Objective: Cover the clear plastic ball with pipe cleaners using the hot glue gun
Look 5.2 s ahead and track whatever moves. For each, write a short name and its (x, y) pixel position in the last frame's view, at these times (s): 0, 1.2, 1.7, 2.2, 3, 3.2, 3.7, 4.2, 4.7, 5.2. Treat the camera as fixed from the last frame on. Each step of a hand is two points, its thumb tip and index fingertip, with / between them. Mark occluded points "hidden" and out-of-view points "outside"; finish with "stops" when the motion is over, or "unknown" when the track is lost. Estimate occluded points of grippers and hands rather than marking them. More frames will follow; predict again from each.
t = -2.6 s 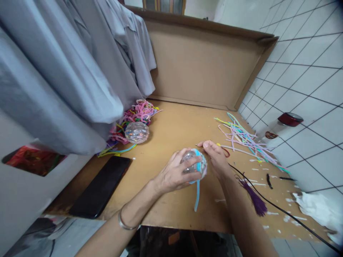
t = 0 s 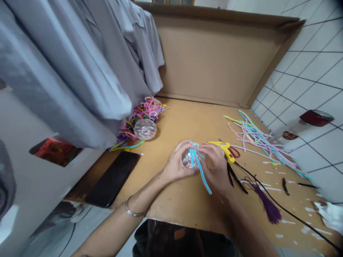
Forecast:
clear plastic ball: (191, 157) (192, 156) (192, 157) (192, 156) (194, 156) (196, 158) (201, 163) stops
light blue pipe cleaner: (199, 164) (199, 164) (197, 166) (201, 160) (192, 171) (198, 172) (203, 178) (202, 180) (203, 179) (204, 178)
left hand: (197, 169)/(195, 148) (196, 168)/(194, 148) (196, 170)/(194, 152) (198, 172)/(195, 152) (197, 172)/(195, 154) (198, 174)/(198, 161) (197, 175)/(200, 179) (201, 177)/(200, 170) (199, 176)/(202, 171) (200, 179)/(204, 172)
right hand: (200, 155)/(196, 152) (200, 159)/(193, 159) (201, 161)/(193, 160) (201, 160)/(196, 157) (201, 167)/(192, 164) (209, 157)/(203, 154) (213, 148)/(202, 150) (204, 155)/(199, 148) (203, 158)/(202, 149) (204, 158)/(203, 150)

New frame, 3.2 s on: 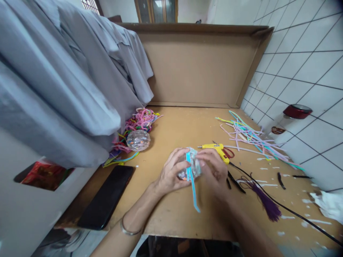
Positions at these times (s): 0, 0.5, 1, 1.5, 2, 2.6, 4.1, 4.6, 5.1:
clear plastic ball: (189, 164) (195, 168) (193, 168) (192, 168) (194, 168) (193, 171) (186, 163) stops
light blue pipe cleaner: (192, 178) (197, 184) (196, 186) (198, 184) (200, 183) (199, 186) (196, 169) (195, 172) (191, 174)
left hand: (194, 180)/(192, 167) (193, 181)/(195, 185) (196, 183)/(194, 175) (195, 182)/(196, 176) (196, 184)/(199, 177) (197, 184)/(198, 175) (191, 173)/(188, 157) stops
right hand: (202, 162)/(195, 160) (204, 152)/(194, 155) (196, 160)/(191, 154) (195, 163)/(194, 154) (197, 163)/(196, 154) (196, 163)/(195, 155) (190, 164)/(185, 167) (191, 166)/(185, 168) (195, 167)/(184, 166)

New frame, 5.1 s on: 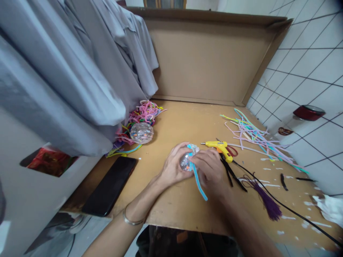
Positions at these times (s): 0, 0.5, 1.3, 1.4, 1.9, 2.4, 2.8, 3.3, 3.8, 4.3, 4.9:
clear plastic ball: (189, 158) (193, 164) (190, 161) (190, 160) (183, 153) (184, 155) (185, 156) (187, 158) stops
light blue pipe cleaner: (195, 169) (199, 177) (198, 163) (197, 163) (184, 144) (188, 144) (189, 143) (192, 146) (193, 148) stops
yellow hot glue gun: (219, 146) (219, 146) (219, 146) (219, 146) (214, 145) (217, 145) (217, 139) (211, 140) stops
left hand: (195, 171)/(192, 153) (198, 179)/(198, 160) (197, 172)/(191, 150) (196, 172)/(192, 151) (190, 158)/(180, 143) (190, 159)/(181, 143) (191, 161)/(183, 144) (193, 165)/(185, 146) (193, 166)/(186, 146) stops
right hand: (200, 163)/(188, 161) (204, 157)/(193, 156) (201, 155)/(197, 151) (199, 156)/(196, 152) (220, 145)/(220, 142) (217, 147)/(225, 147) (216, 146)/(223, 140) (211, 147)/(218, 141) stops

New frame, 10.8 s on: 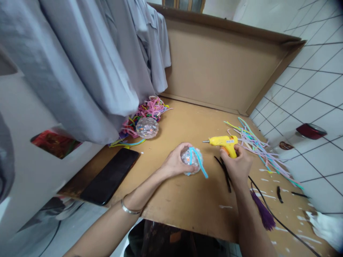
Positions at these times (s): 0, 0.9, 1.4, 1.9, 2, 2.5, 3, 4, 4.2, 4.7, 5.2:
light blue pipe cleaner: (198, 157) (199, 154) (202, 155) (203, 159) (204, 159) (202, 163) (201, 162) stops
yellow hot glue gun: (225, 142) (222, 150) stops
right hand: (222, 149)/(227, 149) (222, 151)/(227, 151) (202, 158)/(198, 152) (202, 160)/(198, 157) (203, 159)/(198, 157) (203, 164)/(198, 161) (202, 164)/(197, 162) stops

